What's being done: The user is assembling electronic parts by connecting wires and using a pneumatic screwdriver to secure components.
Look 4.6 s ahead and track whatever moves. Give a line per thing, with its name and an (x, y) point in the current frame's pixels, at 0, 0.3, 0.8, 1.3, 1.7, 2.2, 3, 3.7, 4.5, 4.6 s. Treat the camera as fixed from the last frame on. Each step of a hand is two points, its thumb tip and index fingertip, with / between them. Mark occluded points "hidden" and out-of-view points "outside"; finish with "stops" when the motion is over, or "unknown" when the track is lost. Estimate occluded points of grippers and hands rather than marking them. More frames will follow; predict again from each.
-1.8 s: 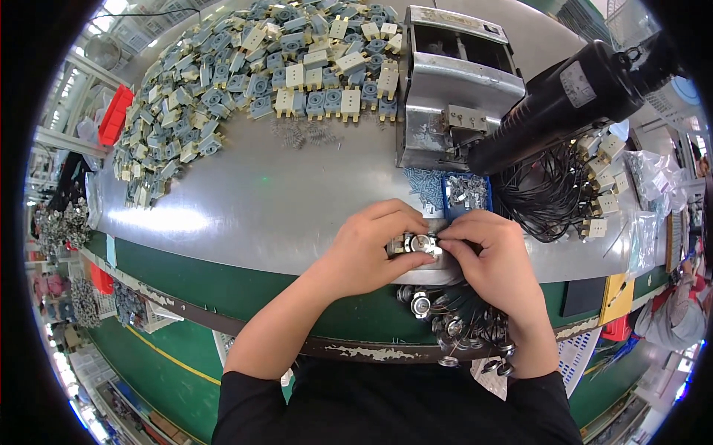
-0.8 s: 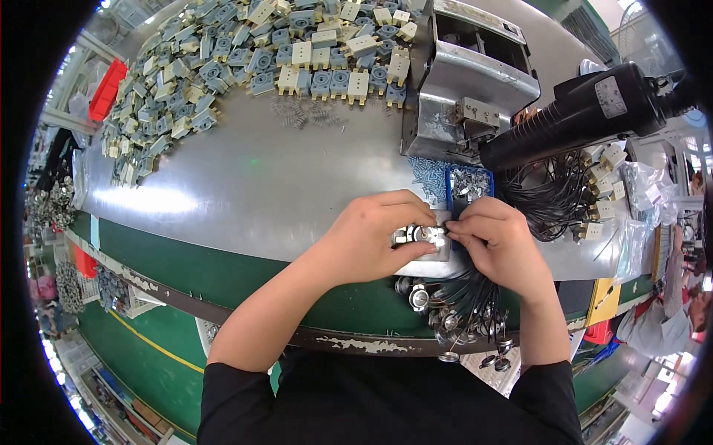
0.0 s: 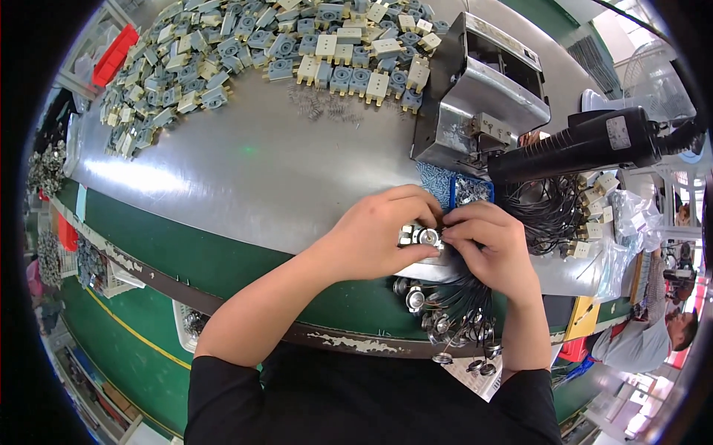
black power screwdriver: (577, 145) (577, 145) (577, 145) (577, 145) (601, 121) (602, 115) (593, 160) (577, 215) (565, 248) (561, 246)
right hand: (457, 236)/(453, 232) (454, 243)/(455, 234) (447, 238)/(451, 224) (638, 186)/(630, 129) (658, 153)/(574, 68) (662, 148)/(587, 62) (667, 205)/(562, 77) (639, 287)/(550, 119) (630, 307)/(542, 138) (629, 309)/(540, 139)

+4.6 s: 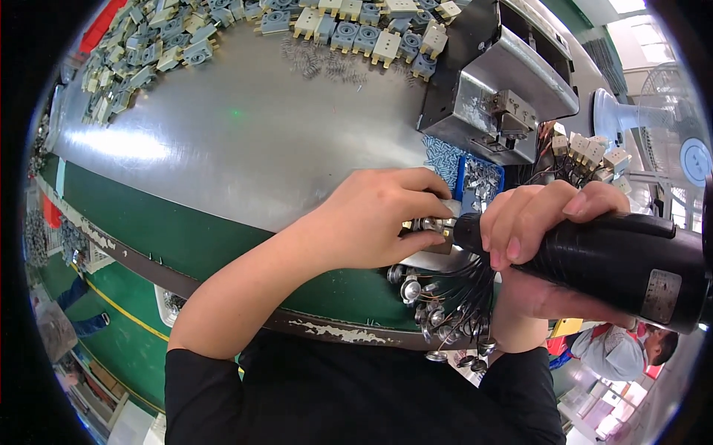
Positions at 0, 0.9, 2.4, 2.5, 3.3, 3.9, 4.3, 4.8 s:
black power screwdriver: (594, 256) (641, 138) (593, 198) (591, 201) (578, 241) (577, 213) (573, 227) (589, 222)
right hand: (651, 336)/(594, 131) (700, 203)/(638, 78) (672, 290)/(568, 76) (664, 298)/(564, 76) (611, 364)/(551, 167) (655, 339)/(575, 56) (638, 356)/(558, 154) (661, 338)/(567, 79)

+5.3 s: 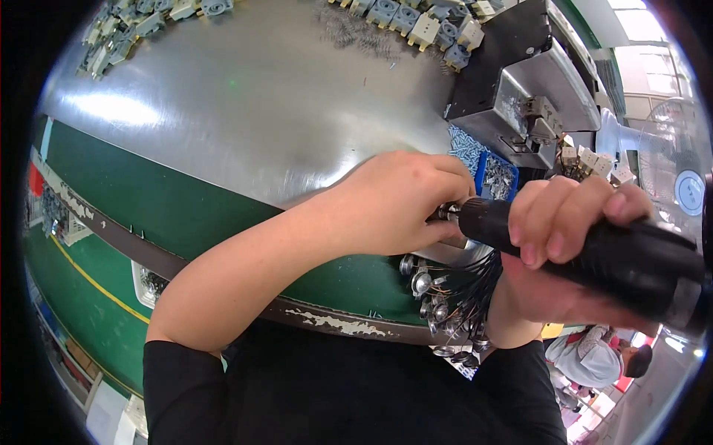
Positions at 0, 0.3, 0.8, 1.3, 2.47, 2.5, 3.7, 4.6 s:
black power screwdriver: (602, 251) (594, 266) (633, 218) (627, 234) outside outside (426, 6) (426, 6)
thermostat assembly with metal cap and black wire: (447, 212) (446, 213) (452, 216) (452, 216) (452, 216) (452, 216) (450, 219) (492, 317)
cutting pliers with black and yellow handles: hidden hidden hidden hidden hidden hidden (586, 290) (583, 348)
left hand: (445, 229)/(452, 206) (442, 230)/(449, 209) (475, 281)/(502, 218) (468, 292)/(474, 290) (139, 184)/(142, 184) (166, 179)/(170, 172) (396, 225)/(417, 183) (482, 298)/(469, 295)
right hand: (641, 362)/(627, 171) (632, 371)/(626, 193) (705, 258)/(698, 161) unknown

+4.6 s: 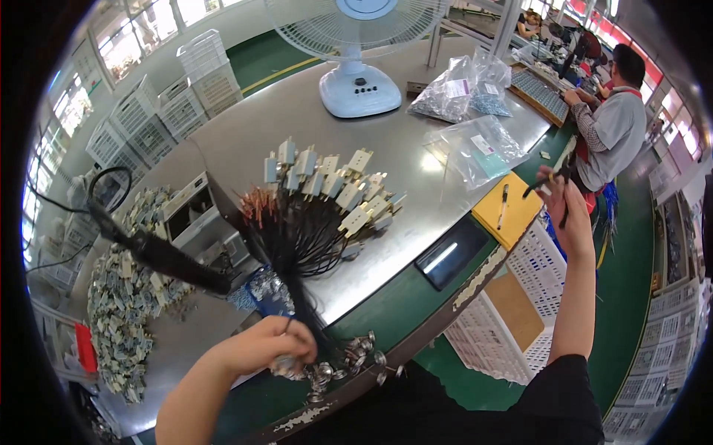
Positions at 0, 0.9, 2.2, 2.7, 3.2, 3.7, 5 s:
thermostat assembly with metal cap and black wire: (285, 360) (280, 359) (260, 355) (259, 357) (264, 356) (265, 356) (269, 352)
cutting pliers with black and yellow handles: (551, 187) (326, 349) (328, 348) (308, 332) (333, 348) (330, 349) (322, 330)
left hand: (299, 349)/(308, 350) (277, 334)/(278, 325) (256, 336)/(261, 324) (261, 337)/(266, 328) (260, 332)/(266, 325) (267, 336)/(265, 325) (272, 326)/(263, 318)
right hand: (569, 181)/(554, 180) (345, 363)/(348, 343) (328, 358)/(345, 341) (295, 314)/(358, 339) (350, 363)/(352, 338) (353, 362)/(352, 340) (351, 323)/(337, 317)

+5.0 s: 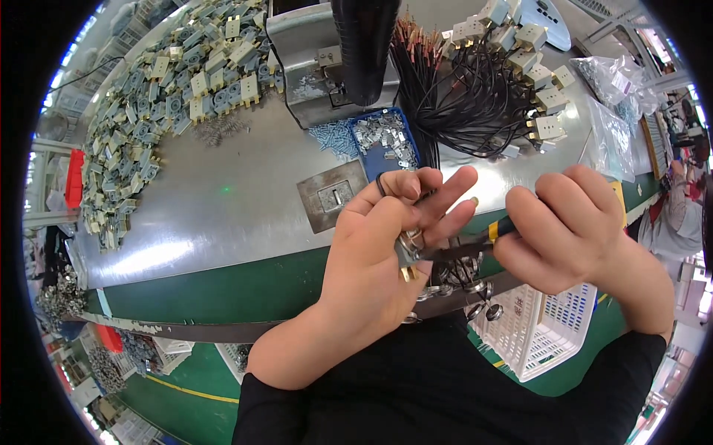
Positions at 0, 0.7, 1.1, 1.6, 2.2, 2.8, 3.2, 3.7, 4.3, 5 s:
thermostat assembly with metal cap and black wire: (409, 251) (417, 243) (430, 241) (427, 220) hidden hidden hidden hidden hidden hidden
cutting pliers with black and yellow handles: (481, 240) (486, 238) (474, 252) (471, 237) (467, 230) (468, 237) (481, 186) (467, 207) (469, 205) (455, 223)
left hand: (417, 207)/(418, 190) (422, 202)/(433, 176) (429, 203)/(453, 187) (435, 194)/(454, 185) (441, 179)/(448, 176) (445, 172)/(452, 177) (435, 152)/(445, 147) (429, 155)/(444, 160) (424, 152)/(437, 159) (403, 173)/(432, 164)
right hand: (520, 248)/(534, 239) (515, 242)/(531, 237) (480, 274)/(512, 274) (486, 261)/(515, 260) (482, 239)/(509, 249) (475, 241)/(510, 248) (498, 204)/(510, 194) (470, 216)/(504, 219) (475, 210)/(497, 210) (457, 246)/(481, 231)

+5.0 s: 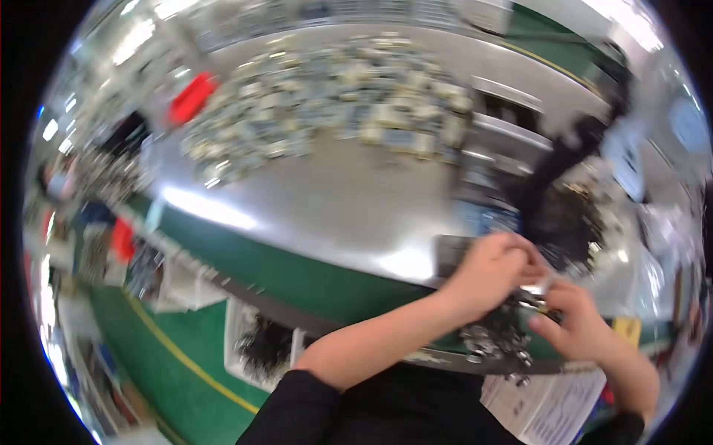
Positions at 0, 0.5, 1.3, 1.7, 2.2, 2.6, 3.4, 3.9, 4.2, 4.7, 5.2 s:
thermostat assembly with metal cap and black wire: hidden (511, 290) (512, 286) (513, 284) (508, 282) (507, 279) (504, 287) (509, 294) (508, 287) (498, 280) (502, 290)
cutting pliers with black and yellow handles: (537, 304) (531, 310) (544, 307) (539, 301) (537, 295) (537, 298) (522, 308) (524, 307) (539, 302) (532, 295) (520, 304)
left hand: (522, 260)/(538, 263) (521, 265)/(533, 268) (521, 265)/(535, 269) (522, 262)/(535, 267) (518, 257)/(535, 260) (516, 254)/(529, 259) (512, 261)/(526, 265) (515, 263)/(529, 264) (515, 263)/(531, 264) (509, 259)/(526, 258) (512, 267)/(524, 267)
right hand: (533, 319)/(549, 315) (533, 327)/(556, 335) (546, 316)/(564, 320) (536, 319)/(557, 321) (554, 311)/(567, 310) (537, 317)/(561, 317) (524, 331)/(538, 338) (529, 316)/(548, 320) (546, 315)/(565, 316) (540, 305)/(559, 311) (522, 317)/(538, 330)

